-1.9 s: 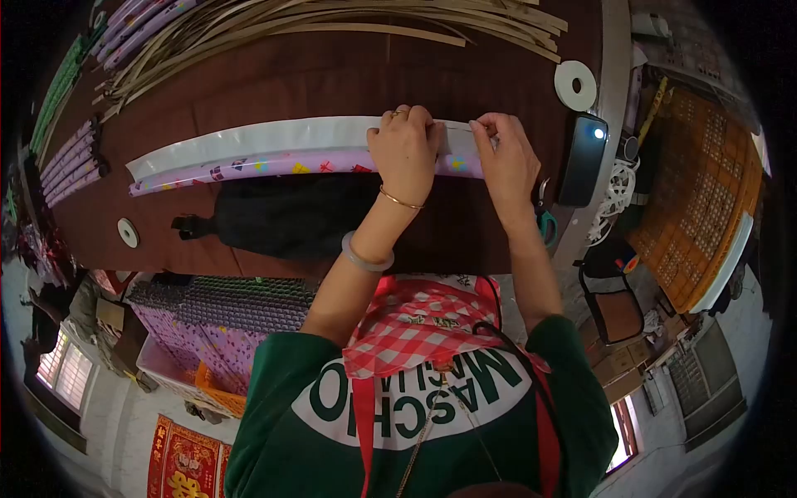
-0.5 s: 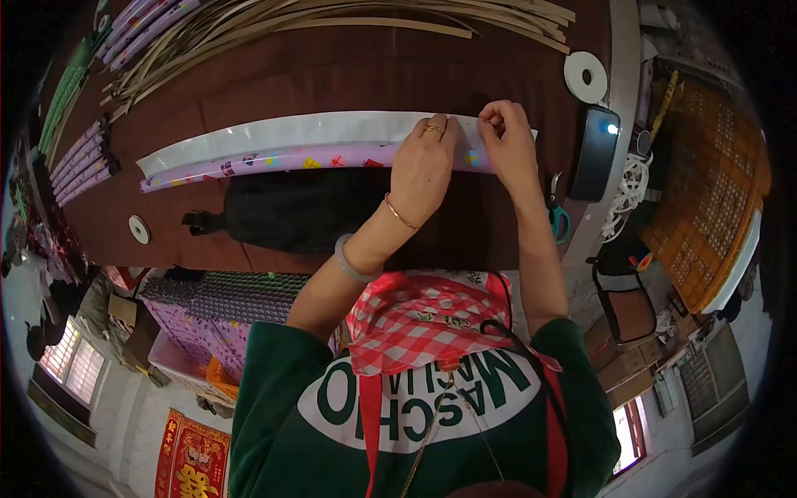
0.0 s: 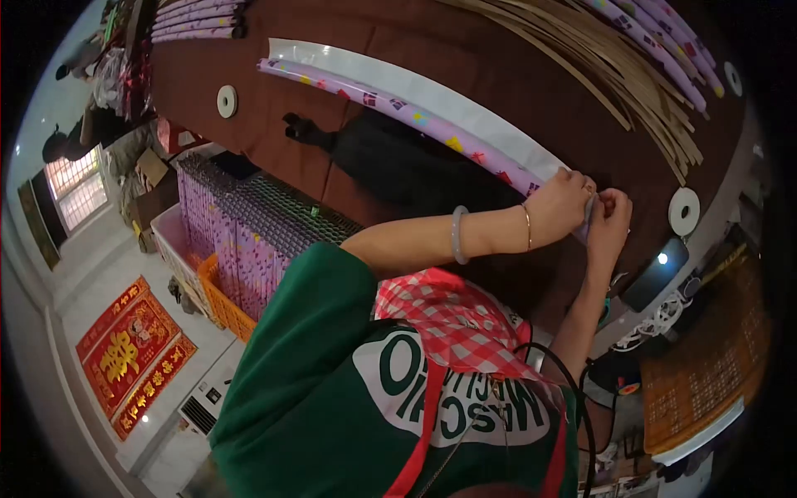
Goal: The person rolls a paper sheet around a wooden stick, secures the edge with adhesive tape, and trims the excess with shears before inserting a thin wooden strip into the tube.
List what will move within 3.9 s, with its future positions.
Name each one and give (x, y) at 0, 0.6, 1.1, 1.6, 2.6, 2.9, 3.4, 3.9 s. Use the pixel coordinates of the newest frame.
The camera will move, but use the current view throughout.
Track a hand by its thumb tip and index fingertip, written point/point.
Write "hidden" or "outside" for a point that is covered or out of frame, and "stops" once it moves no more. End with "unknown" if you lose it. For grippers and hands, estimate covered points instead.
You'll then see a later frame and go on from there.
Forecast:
purple patterned paper roll: (448, 132) (470, 140) (496, 154) (523, 167) (404, 127) (327, 114) (360, 92) (369, 89)
left hand: (571, 212)/(573, 199) (559, 202)/(568, 201) (566, 199)/(588, 189) (578, 202)/(591, 190) (311, 200)/(314, 188) (243, 111)/(246, 101) (276, 42)/(282, 34) (275, 49)/(279, 43)
right hand: (600, 200)/(603, 194) (600, 200)/(606, 195) (603, 211)/(612, 205) (620, 290)/(629, 290) (502, 226)/(513, 219) (334, 157)/(341, 147) (269, 44)/(276, 39) (273, 50)/(279, 45)

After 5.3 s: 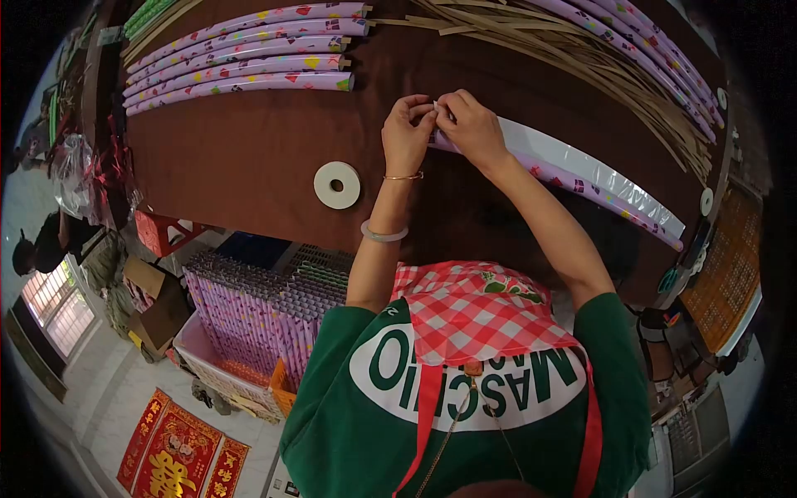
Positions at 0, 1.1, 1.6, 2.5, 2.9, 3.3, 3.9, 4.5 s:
purple patterned paper roll: (573, 176) (571, 177) (574, 178) (617, 207) (630, 211) (636, 214) (633, 211) (621, 206)
white tape backing strip: hidden (557, 142) (564, 145) (682, 225) (657, 244) (692, 361) (695, 273) hidden
left hand: (434, 112)/(424, 100) (435, 109)/(421, 101) (432, 108)/(420, 100) (509, 140)/(510, 126) (589, 189)/(589, 180) (586, 187)/(588, 178) (578, 182)/(580, 170) (576, 159)/(582, 153)
right hand: (444, 109)/(446, 104) (443, 107)/(449, 103) (475, 114)/(479, 108) (702, 308)/(702, 304) (685, 328)/(685, 324) (693, 409)/(692, 410) (694, 279)/(693, 280) (672, 241)/(673, 232)

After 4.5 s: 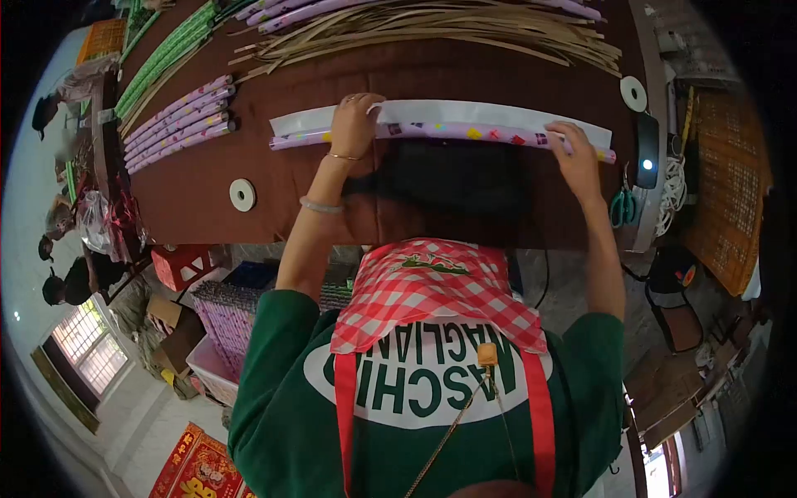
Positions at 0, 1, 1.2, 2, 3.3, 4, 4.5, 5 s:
purple patterned paper roll: (446, 126) (419, 127) (418, 127) (417, 128) (412, 127) (412, 128) (417, 127) (427, 128)
left hand: (377, 108)/(381, 100) (399, 109)/(410, 95) (397, 111)/(408, 104) (401, 112)/(402, 102) (403, 110)/(404, 94) stops
right hand: (552, 136)/(551, 127) (433, 112)/(429, 104) (431, 113)/(429, 104) (433, 115)/(432, 106) (431, 116)/(428, 102) (412, 114)/(413, 105) (462, 117)/(461, 102) (479, 117)/(478, 109)

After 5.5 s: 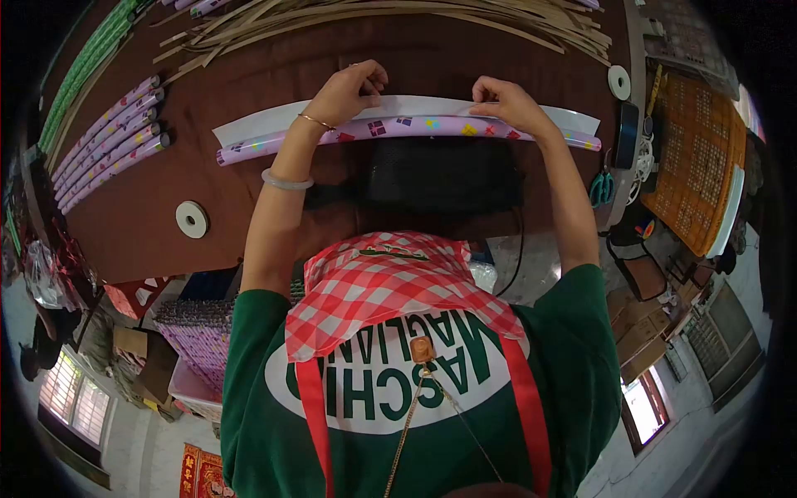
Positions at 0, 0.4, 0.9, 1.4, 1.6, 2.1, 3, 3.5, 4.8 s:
purple patterned paper roll: (412, 122) (414, 122) (416, 121) (423, 122) (425, 122) (435, 122) (452, 121) (444, 120) (453, 125)
right hand: (473, 111)/(479, 103) (474, 113)/(480, 106) (479, 115)/(484, 106) (489, 114)/(490, 107) (489, 117)/(489, 109) (518, 121)/(519, 112) (555, 115)/(557, 96) (548, 118)/(546, 111) (563, 135)/(562, 105)

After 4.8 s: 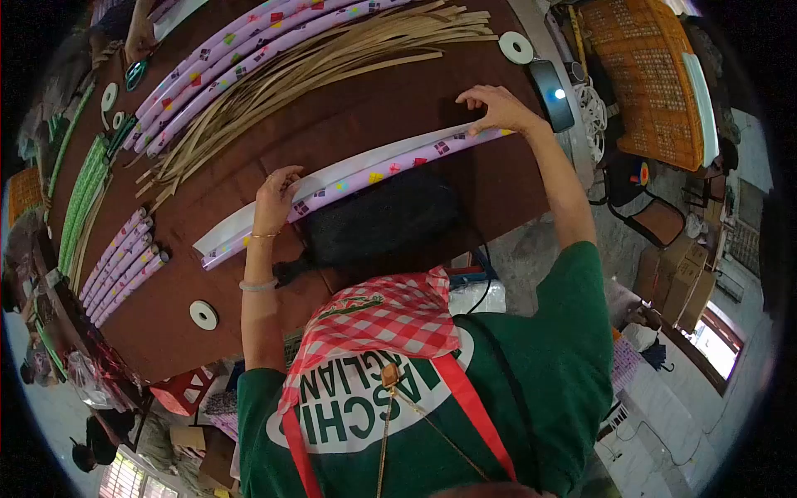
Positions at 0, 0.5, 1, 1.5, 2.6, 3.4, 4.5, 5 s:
purple patterned paper roll: (364, 174) (360, 170) (338, 177) (331, 172) (347, 177) (327, 186) stops
thin wooden strip: hidden hidden hidden hidden hidden hidden (292, 96) (296, 185)
left hand: (295, 187)/(298, 168) (296, 188)/(294, 163) (278, 199)/(283, 163) (276, 222)/(267, 204) (276, 231)/(267, 215) (263, 178)/(259, 162) (268, 94)/(268, 94) (170, 245)/(175, 238)
right hand: (474, 131)/(461, 103) (432, 160)/(422, 139) (432, 155)/(419, 137) (424, 152)/(411, 131) (436, 158)/(420, 140) (405, 76)/(406, 69) (354, 52)/(353, 50) (558, 129)/(551, 145)

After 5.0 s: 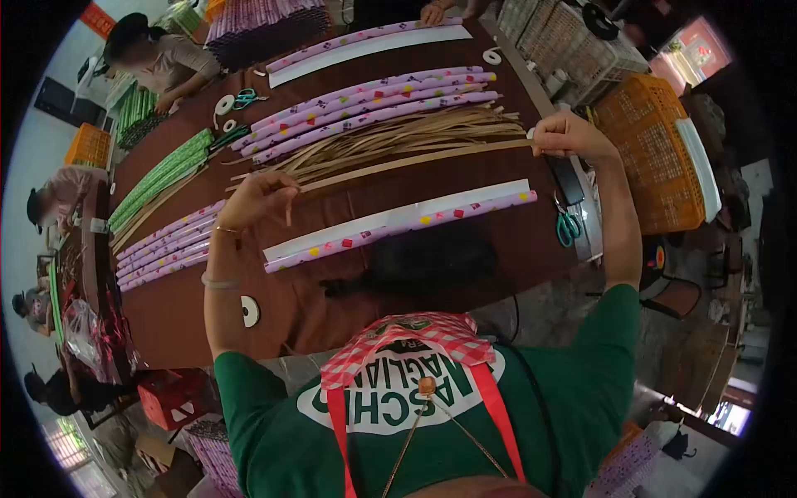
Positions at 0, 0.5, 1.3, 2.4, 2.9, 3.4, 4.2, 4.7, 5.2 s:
thin wooden strip: (411, 161) (390, 206) (374, 210) (391, 216) (383, 220) (382, 220) (385, 218) (391, 216) (398, 215)
left hand: (294, 189)/(297, 190) (243, 249)/(245, 239) (233, 273)/(235, 270) (259, 256)/(257, 253) stops
right hand: (538, 140)/(540, 156) (591, 172)/(580, 170) (573, 146)/(571, 134) (536, 181)/(536, 174) stops

